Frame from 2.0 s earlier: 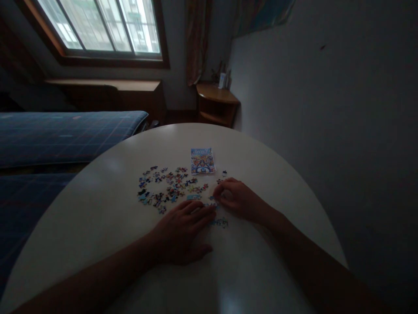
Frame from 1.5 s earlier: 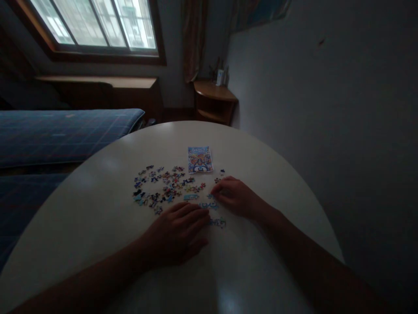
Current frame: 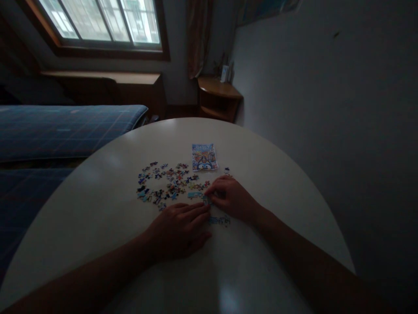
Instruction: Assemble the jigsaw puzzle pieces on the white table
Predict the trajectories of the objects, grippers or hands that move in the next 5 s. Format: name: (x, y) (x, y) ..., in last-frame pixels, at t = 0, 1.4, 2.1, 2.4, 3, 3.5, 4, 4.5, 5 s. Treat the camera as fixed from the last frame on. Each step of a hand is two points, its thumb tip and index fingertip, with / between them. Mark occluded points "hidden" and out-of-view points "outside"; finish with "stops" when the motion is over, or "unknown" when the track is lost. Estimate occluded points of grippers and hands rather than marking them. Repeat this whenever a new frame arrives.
light blue puzzle piece: (206, 198) (206, 200) (205, 198) (205, 198) (214, 193) (218, 192) stops
left hand: (208, 234)/(211, 219) (189, 199)/(191, 198) (206, 233)/(211, 211) (209, 235)/(212, 209) (211, 236)/(211, 213) (157, 182)/(159, 182) (169, 194)/(173, 192) (173, 198)/(177, 192) (174, 199)/(175, 195)
right hand: (210, 196)/(205, 196) (222, 197)/(218, 193) (208, 200)/(207, 196) (209, 198)/(208, 196) (218, 191)/(215, 193) (224, 193)/(220, 190) (230, 190)/(227, 189) stops

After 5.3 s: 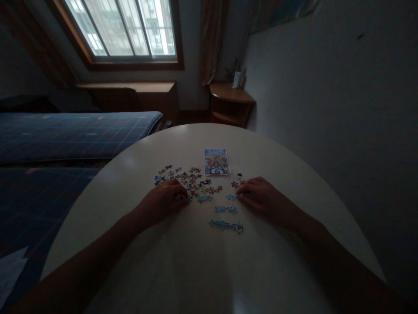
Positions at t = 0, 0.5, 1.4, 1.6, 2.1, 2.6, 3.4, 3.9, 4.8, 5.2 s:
blue and black puzzle piece: (189, 199) (191, 200) (193, 204) (195, 205) (201, 206) (204, 207) (212, 210) (191, 209) (184, 206) (184, 206)
left hand: (186, 201)/(186, 198) (186, 201)/(188, 200) (190, 204)/(190, 203) (192, 206)/(191, 206) (197, 207)/(199, 206) (200, 209)/(204, 207) (204, 210)/(207, 210) (188, 211)/(188, 214) (181, 190)/(182, 186) (179, 188)/(180, 188)
right hand: (241, 197)/(237, 196) (240, 197)/(237, 197) (228, 212)/(225, 207) (226, 213)/(222, 209) (224, 211)/(221, 212) (222, 212)/(220, 212) (221, 211)/(218, 210) (222, 210)/(220, 209) (234, 198)/(229, 188) (243, 189)/(240, 178)

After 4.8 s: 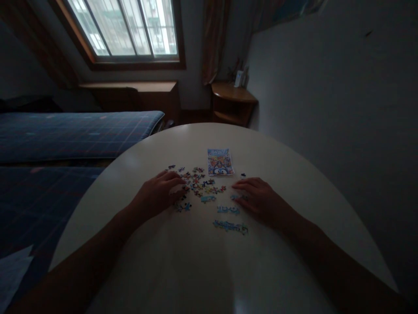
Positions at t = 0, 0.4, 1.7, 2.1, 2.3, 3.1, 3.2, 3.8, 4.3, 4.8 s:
turquoise puzzle piece: (163, 196) (163, 196) (163, 196) (163, 196) (162, 197) (162, 198) (163, 197) (199, 202) (208, 216) (214, 211)
left hand: (184, 190)/(185, 186) (182, 188)/(183, 188) (157, 197)/(160, 193) (159, 195)/(163, 193) (160, 198)/(161, 197) (160, 202)/(162, 201) (160, 202)/(162, 202) (198, 203)/(193, 204) (207, 213)/(202, 213) (212, 211)/(211, 209)
right hand: (238, 198)/(233, 189) (247, 190)/(243, 178) (244, 190)/(240, 178) (244, 189)/(240, 178) (244, 189)/(240, 177) (244, 189)/(239, 177) (243, 190)/(240, 177) (225, 209)/(220, 196) (214, 221)/(208, 213) (218, 214)/(215, 206)

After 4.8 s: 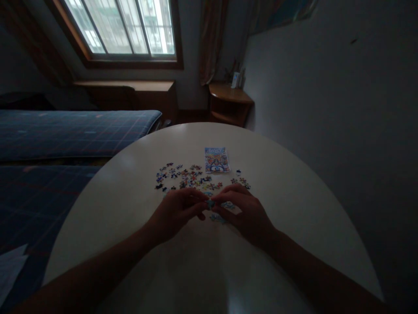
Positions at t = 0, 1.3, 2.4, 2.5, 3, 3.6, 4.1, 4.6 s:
turquoise puzzle piece: (210, 204) (237, 193) (236, 201) (236, 201) (231, 204) (231, 204) (235, 203) (235, 203)
left hand: (209, 206)/(208, 203) (216, 235)/(226, 207) (209, 225)/(216, 210) (209, 226)/(216, 210) (213, 233)/(224, 212) (214, 234)/(223, 211) (176, 187)/(177, 189) (164, 197)/(164, 194)
right hand: (214, 208)/(212, 201) (238, 197)/(235, 192) (239, 205)/(234, 201) (239, 205)/(235, 201) (234, 206)/(230, 204) (233, 207)/(229, 204) (238, 204)/(235, 202) (239, 196)/(236, 195)

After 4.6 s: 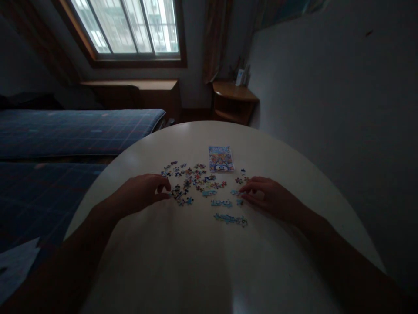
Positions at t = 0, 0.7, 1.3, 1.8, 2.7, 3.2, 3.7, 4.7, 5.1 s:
blue patterned puzzle piece: (173, 194) (171, 194) (209, 204) (215, 206) (218, 203) (221, 202) (225, 207) stops
left hand: (168, 195)/(168, 193) (167, 195)/(166, 196) (205, 205)/(203, 206) (212, 206)/(210, 207) (218, 202)/(209, 206) (219, 201)/(213, 207) (221, 206)/(219, 205) (219, 208)/(213, 206) (213, 208)/(215, 206)
right hand: (243, 195)/(240, 195) (244, 195)/(240, 194) (219, 212)/(214, 198) (220, 208)/(215, 204) (222, 206)/(214, 200) (222, 208)/(218, 202) (220, 212)/(221, 203) (219, 215)/(222, 206) (221, 212)/(224, 205)

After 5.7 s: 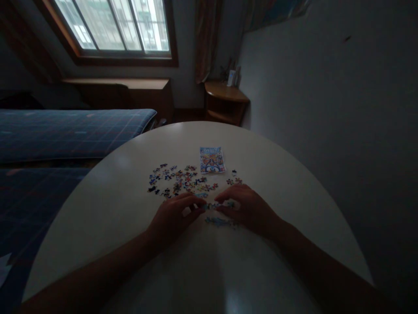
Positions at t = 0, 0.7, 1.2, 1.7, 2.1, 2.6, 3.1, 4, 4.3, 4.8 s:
blue patterned puzzle piece: (210, 206) (218, 206) (225, 206) (227, 208) (227, 208) (228, 208) (226, 206) hidden hidden (228, 207)
left hand: (201, 209)/(205, 206) (212, 208)/(214, 205) (219, 207)/(221, 205) (225, 213)/(226, 210) (224, 212)/(227, 211) (225, 213)/(227, 213) (224, 213)/(225, 214) (227, 211)/(227, 212) (227, 213)/(228, 213) (223, 215)/(226, 213)
right hand: (219, 209)/(217, 202) (234, 208)/(228, 205) (236, 208)/(230, 204) (234, 204)/(228, 205) (234, 203)/(228, 207) (234, 205)/(228, 207) (233, 205)/(227, 208) (234, 204)/(228, 208) (235, 202)/(228, 206) (238, 200)/(235, 203)

